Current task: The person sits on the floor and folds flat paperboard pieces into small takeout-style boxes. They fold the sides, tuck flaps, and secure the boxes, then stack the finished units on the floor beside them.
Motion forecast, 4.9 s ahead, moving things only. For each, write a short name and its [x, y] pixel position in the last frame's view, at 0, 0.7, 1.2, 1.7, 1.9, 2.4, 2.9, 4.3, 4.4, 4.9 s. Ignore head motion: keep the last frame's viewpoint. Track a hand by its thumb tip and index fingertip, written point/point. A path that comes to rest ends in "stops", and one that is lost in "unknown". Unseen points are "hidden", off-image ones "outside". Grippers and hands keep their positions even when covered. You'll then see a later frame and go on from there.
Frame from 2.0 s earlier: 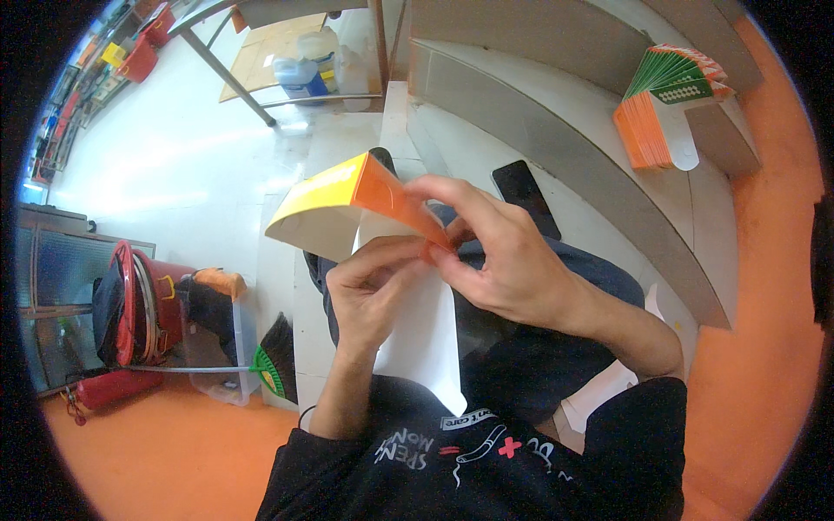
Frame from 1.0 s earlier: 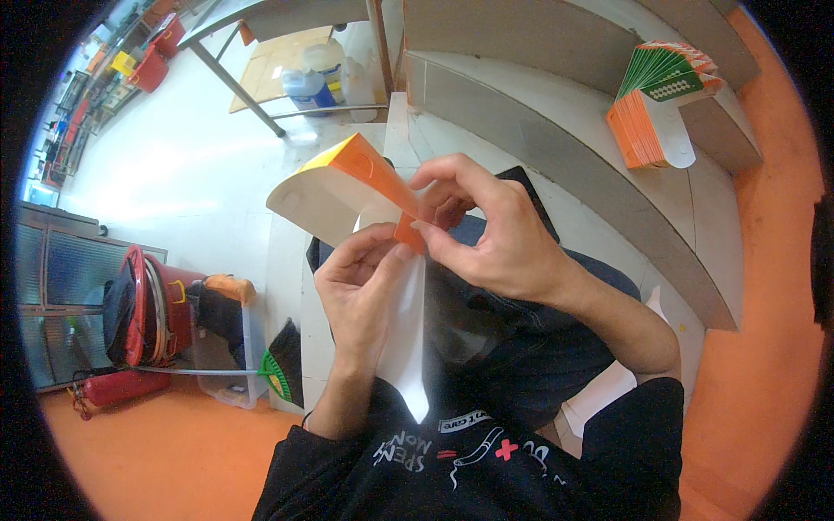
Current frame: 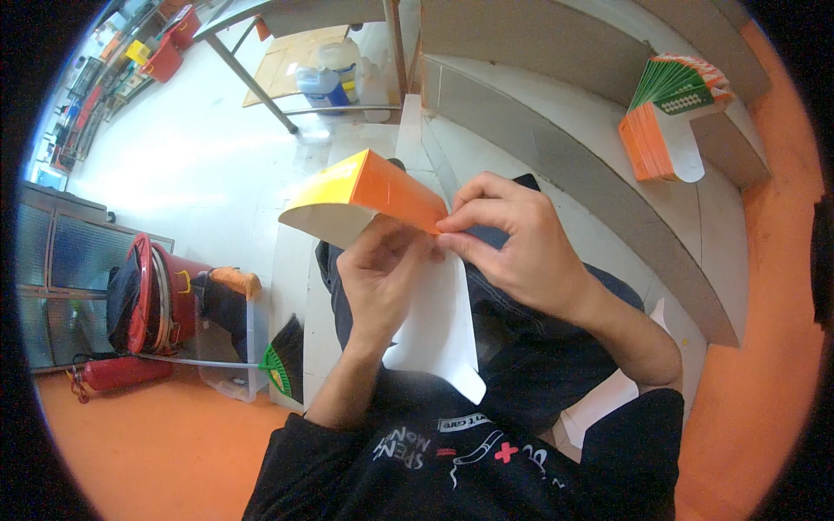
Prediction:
orange, green and white paperboard box: [401, 234] [412, 233] [430, 156] [471, 109] [457, 76] [471, 102] [489, 115] [461, 125] stops
left hand: [428, 241]/[420, 220] [428, 249]/[437, 216] [462, 240]/[468, 212] [475, 98]/[476, 100] [478, 64]/[480, 73] [517, 114]/[520, 102] [515, 128]/[512, 116] [495, 129]/[488, 116] [497, 132]/[489, 118] [507, 135]/[505, 124]
right hand: [450, 244]/[453, 228] [455, 213]/[462, 183] [536, 112]/[513, 137] [497, 166]/[525, 127] [530, 134]/[536, 108] [555, 119]/[558, 111] [548, 119]/[552, 114] [534, 135]/[540, 127] [531, 139]/[539, 127] [538, 129]/[538, 120]

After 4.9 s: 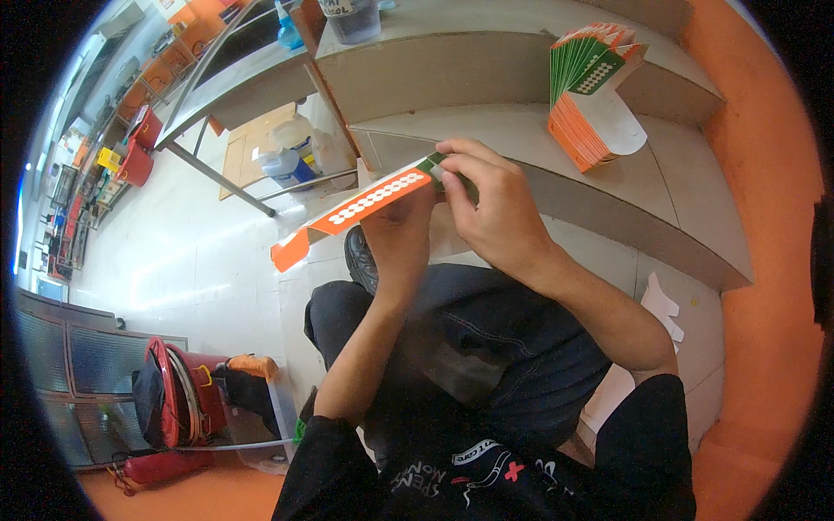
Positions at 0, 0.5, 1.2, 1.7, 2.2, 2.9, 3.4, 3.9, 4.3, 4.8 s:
orange, green and white paperboard box: [378, 198] [380, 185] [379, 205] [379, 206] [372, 212] [374, 216] [373, 212] [379, 208] [360, 188] [380, 192]
left hand: [426, 187]/[423, 176] [433, 185]/[425, 169] [437, 188]/[431, 176] [433, 191]/[425, 179] [444, 189]/[436, 180] [433, 187]/[431, 177] [435, 188]/[437, 178] [436, 186]/[437, 176] [426, 187]/[422, 181] [392, 197]/[394, 184]
right hand: [446, 174]/[445, 166] [445, 179]/[449, 173] [443, 176]/[443, 173] [444, 183]/[443, 181] [456, 177]/[454, 174] [443, 182]/[441, 168] [443, 185]/[444, 172] [448, 186]/[441, 169] [436, 190]/[431, 165] [418, 190]/[417, 151]

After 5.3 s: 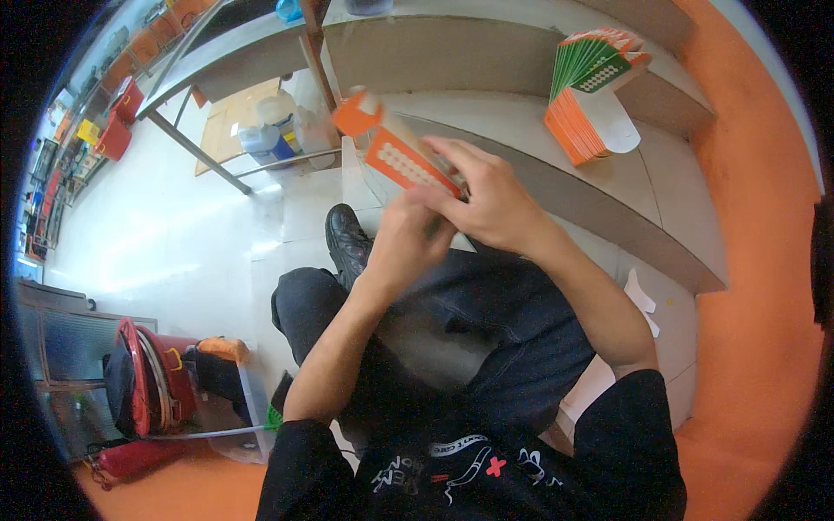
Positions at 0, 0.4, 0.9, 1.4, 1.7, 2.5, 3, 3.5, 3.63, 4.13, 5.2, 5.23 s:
orange, green and white paperboard box: [407, 156] [453, 178] [437, 206] [421, 198] [400, 213] [419, 207] [430, 210] [429, 210] [429, 202] [437, 202] [436, 113] [430, 112]
left hand: [452, 217]/[451, 199] [440, 191]/[438, 178] [398, 159]/[411, 178] [383, 150]/[367, 170] [366, 147]/[384, 155] [427, 171]/[423, 143] [427, 172]/[424, 153] [422, 172]/[419, 151] [429, 174]/[429, 149] [365, 165]/[357, 150] [422, 212]/[417, 189] [422, 212]/[418, 193]
right hand: [422, 185]/[435, 151] [473, 146]/[473, 142] [442, 176]/[443, 169] [453, 164]/[450, 150] [426, 186]/[424, 170] [442, 161]/[442, 148] [444, 162]/[443, 152] [436, 173]/[438, 158] [437, 175]/[446, 157] [437, 170]/[452, 122] [458, 152]/[461, 170] [454, 155]/[459, 168]

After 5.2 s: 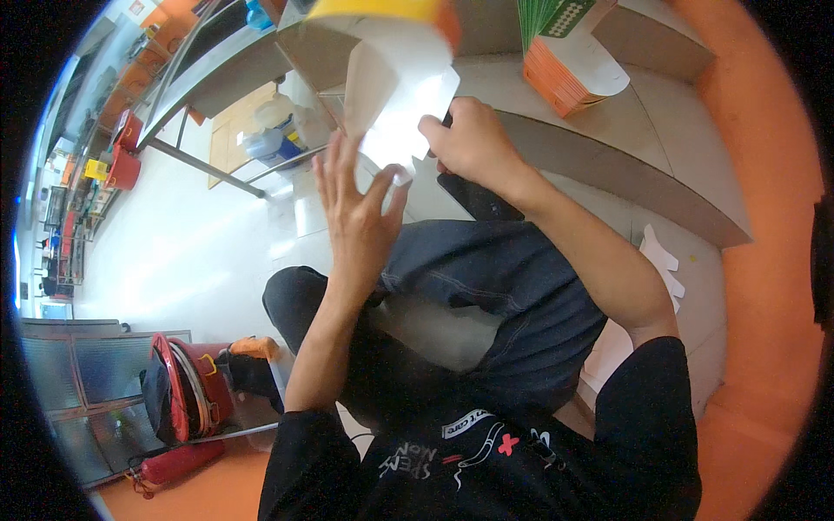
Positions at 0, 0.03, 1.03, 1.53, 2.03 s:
orange, green and white paperboard box: [397, 85] [390, 85] [310, 164] [301, 163] [308, 181]
left hand: [400, 184]/[388, 162] [400, 184]/[391, 166] [377, 162]/[382, 153] [375, 164]/[382, 158] [373, 167]/[372, 151]
right hand: [426, 119]/[436, 136] [422, 122]/[433, 134] [394, 154]/[379, 127] [392, 157]/[382, 135] [380, 164]/[388, 149]

